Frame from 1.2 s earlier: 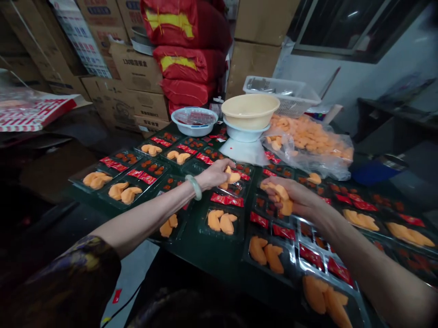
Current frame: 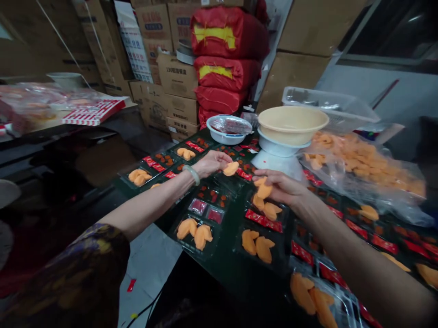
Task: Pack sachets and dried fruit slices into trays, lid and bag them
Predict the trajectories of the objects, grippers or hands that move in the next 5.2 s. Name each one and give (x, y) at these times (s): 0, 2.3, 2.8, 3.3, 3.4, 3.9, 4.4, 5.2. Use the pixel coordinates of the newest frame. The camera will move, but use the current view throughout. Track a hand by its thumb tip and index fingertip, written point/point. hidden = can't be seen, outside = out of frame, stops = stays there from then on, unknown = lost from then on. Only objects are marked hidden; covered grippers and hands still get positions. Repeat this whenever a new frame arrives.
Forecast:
orange dried fruit slice: (231, 169) hidden (226, 177) stops
clear plastic tray lid: hidden hidden hidden hidden hidden (230, 122) (268, 106) outside
stack of clear plastic lids: (229, 125) (229, 125) (229, 125) (229, 125) (229, 125) (229, 123) (265, 109) (437, 309)
left hand: (228, 167)/(231, 163) (323, 142)/(323, 139) (310, 179)/(309, 172) unknown
right hand: (266, 185)/(258, 173) (337, 180)/(338, 175) (351, 175)/(348, 174) outside outside (342, 194)/(339, 186) (333, 151)/(356, 126) outside

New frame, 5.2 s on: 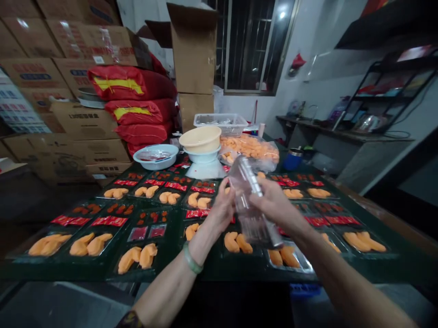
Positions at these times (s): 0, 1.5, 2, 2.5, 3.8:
clear plastic tray lid: (252, 202) (251, 219) (247, 240) (239, 248) (228, 219)
stack of clear plastic lids: (252, 202) (250, 219) (246, 240) (238, 247) (235, 214)
left hand: (234, 188)/(232, 177) (232, 187)/(253, 194) (239, 211)/(244, 203) (222, 210)/(239, 225) (198, 196)/(214, 195)
right hand: (248, 197)/(245, 191) (277, 244)/(255, 231) (228, 197)/(238, 201) (228, 214)/(239, 219) (205, 211)/(213, 203)

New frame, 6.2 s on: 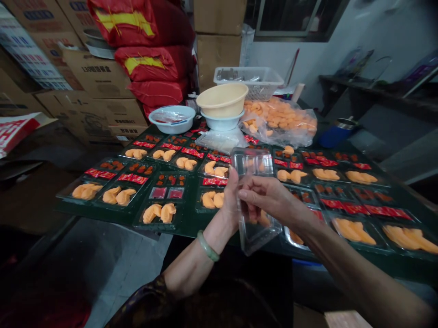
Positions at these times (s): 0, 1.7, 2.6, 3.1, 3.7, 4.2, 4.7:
clear plastic tray lid: (255, 200) (262, 196) (264, 207) (264, 207) (292, 201) (365, 181) (325, 189)
right hand: (238, 193)/(249, 199) (259, 190)/(266, 199) (255, 188)/(265, 198) (253, 190)/(266, 201) (293, 184)/(301, 193) (375, 216)/(385, 210) outside

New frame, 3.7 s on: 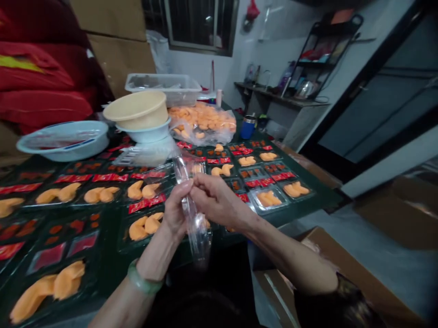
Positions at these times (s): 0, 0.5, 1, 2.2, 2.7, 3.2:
clear plastic tray lid: (192, 208) (243, 169) (231, 181) (253, 175) (263, 186) (263, 189)
clear plastic tray lid: hidden (268, 158) (304, 159) (304, 178) stops
right hand: (191, 190)/(197, 197) (247, 196)/(256, 187) (302, 168)/(303, 171) (264, 192)/(260, 175) (280, 184)/(285, 183) (269, 197)/(272, 187)

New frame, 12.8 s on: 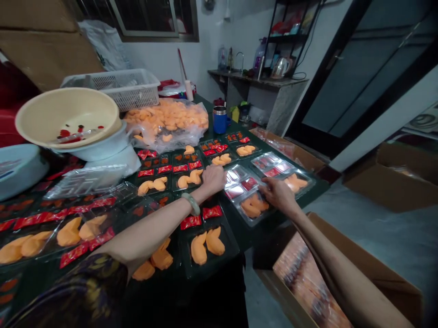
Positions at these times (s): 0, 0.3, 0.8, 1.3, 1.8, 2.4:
clear plastic tray lid: (245, 191) (244, 192) (245, 191) (189, 105) (171, 122) (246, 190)
left hand: (226, 173)/(220, 173) (224, 167)/(222, 171) (226, 166)/(225, 168) (158, 128)/(153, 125) (138, 138)/(137, 138) (218, 162)/(218, 168)
right hand: (260, 186)/(261, 182) (255, 184)/(257, 178) (256, 188)/(255, 179) (257, 174)/(254, 174) (242, 183)/(247, 185) (282, 180)/(282, 181)

